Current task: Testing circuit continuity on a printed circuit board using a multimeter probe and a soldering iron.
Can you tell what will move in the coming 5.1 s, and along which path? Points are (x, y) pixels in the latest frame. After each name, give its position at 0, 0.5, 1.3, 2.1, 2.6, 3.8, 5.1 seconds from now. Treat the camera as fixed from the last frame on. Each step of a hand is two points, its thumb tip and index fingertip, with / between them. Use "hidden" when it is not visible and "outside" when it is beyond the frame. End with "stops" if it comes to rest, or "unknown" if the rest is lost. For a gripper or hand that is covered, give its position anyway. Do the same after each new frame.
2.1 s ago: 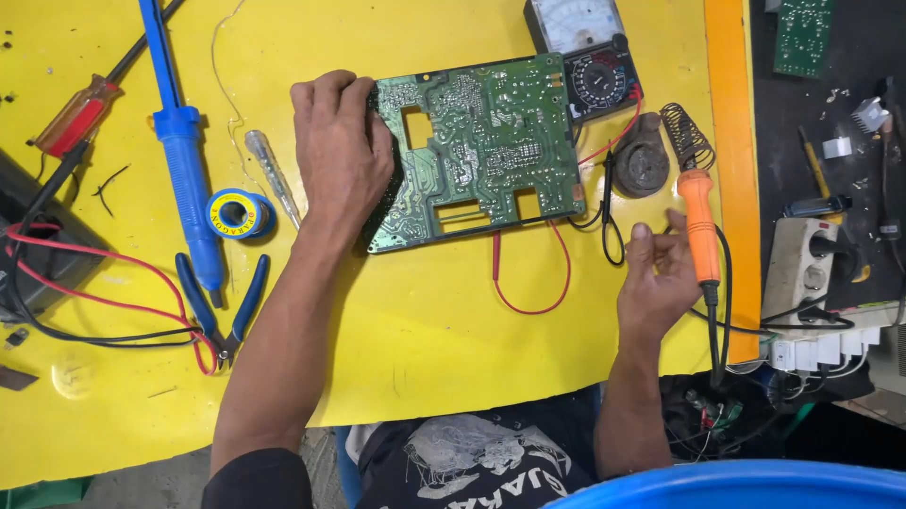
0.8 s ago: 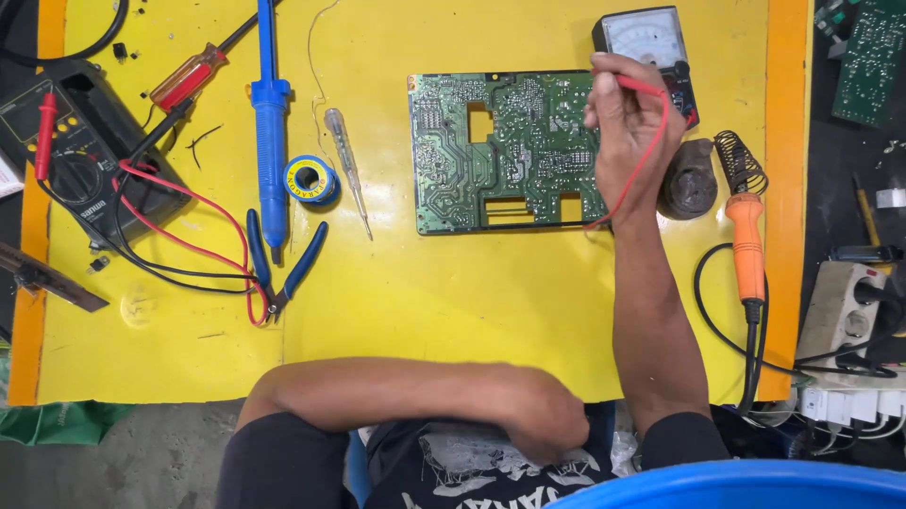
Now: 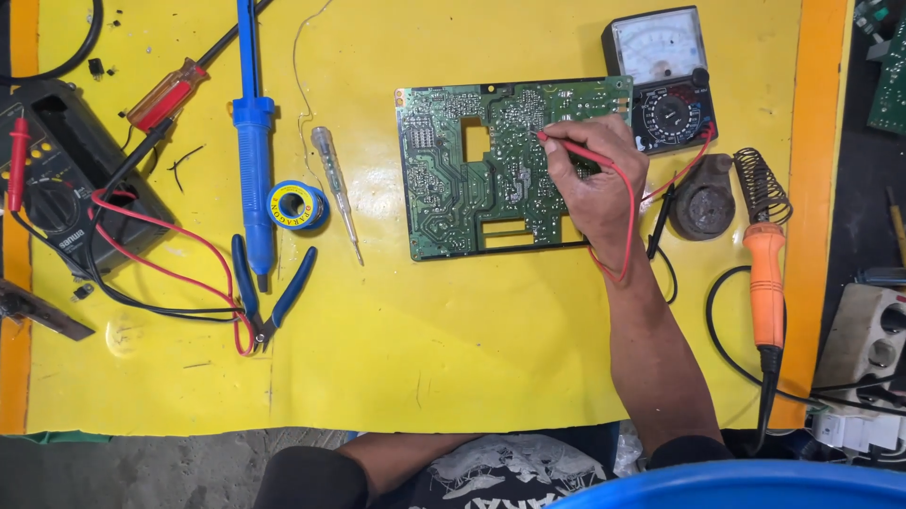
left hand: (540, 482)/(543, 470) (500, 465)/(503, 455) (534, 445)/(530, 439) (448, 69)/(428, 111) (399, 85)/(395, 31) (396, 102)/(423, 57) (393, 96)/(414, 51)

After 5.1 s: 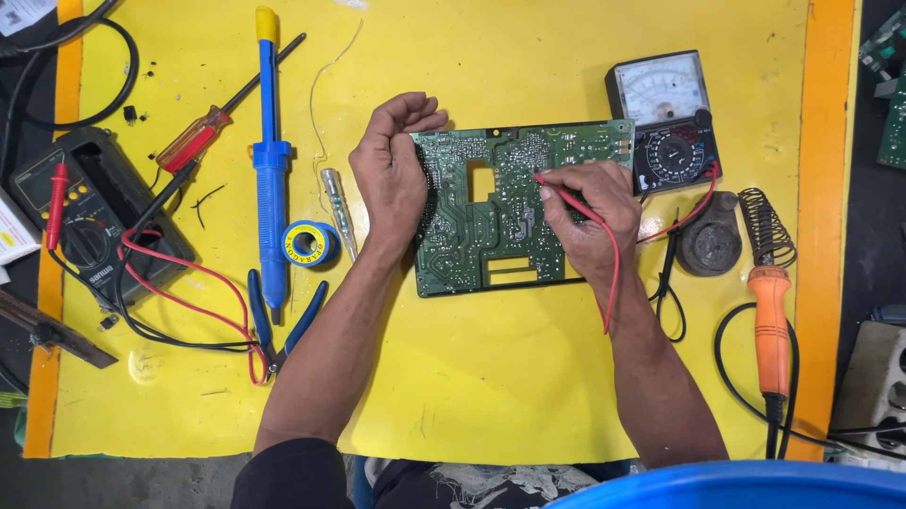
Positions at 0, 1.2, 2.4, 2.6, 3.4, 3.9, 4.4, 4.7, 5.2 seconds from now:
red multimeter probe with lead: (569, 198) (570, 191) (568, 188) (566, 183) (564, 186) (550, 195) (558, 193) (573, 190) (580, 193)
left hand: (403, 141)/(424, 101) (410, 136)/(430, 112) stops
right hand: (541, 185)/(546, 179) (545, 180)/(543, 171) (547, 178)/(542, 163) (545, 176)/(540, 157) (545, 176)/(539, 161) (527, 186)/(523, 172) (534, 182)/(537, 168) (551, 174)/(555, 166) (557, 178)/(561, 173)

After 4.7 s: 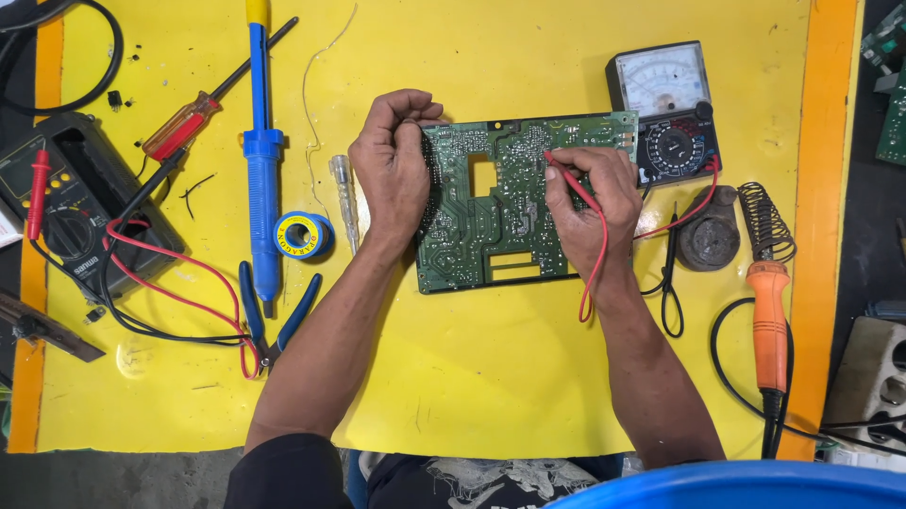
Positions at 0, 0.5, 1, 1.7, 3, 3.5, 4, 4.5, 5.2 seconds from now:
red multimeter probe with lead: (573, 182) (580, 186) (583, 180) (591, 174) (579, 187) (575, 186) (574, 186) (573, 185) (584, 179)
left hand: (408, 126)/(428, 102) (408, 126)/(428, 103) (409, 127)/(430, 105) (409, 125)/(429, 103) (430, 126)/(445, 112) stops
right hand: (551, 167)/(555, 158) (557, 171)/(561, 165) (560, 165)/(563, 159) (570, 158)/(575, 146) (551, 171)/(552, 166) (548, 171)/(548, 164) (547, 173)/(548, 163) (548, 170)/(548, 163) (557, 166)/(557, 157)

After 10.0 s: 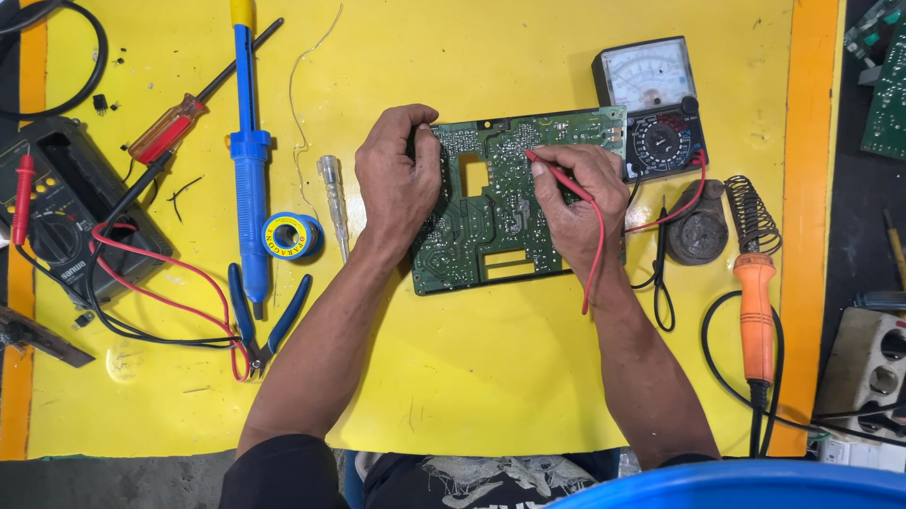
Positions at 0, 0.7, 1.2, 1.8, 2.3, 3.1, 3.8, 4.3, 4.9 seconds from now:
left hand: (419, 126)/(434, 113) (396, 142)/(415, 95) (389, 137)/(400, 68) (393, 133)/(405, 74) (391, 126)/(409, 80) (391, 128)/(411, 82) (391, 130)/(409, 82) (392, 121)/(409, 85) (397, 128)/(411, 87)

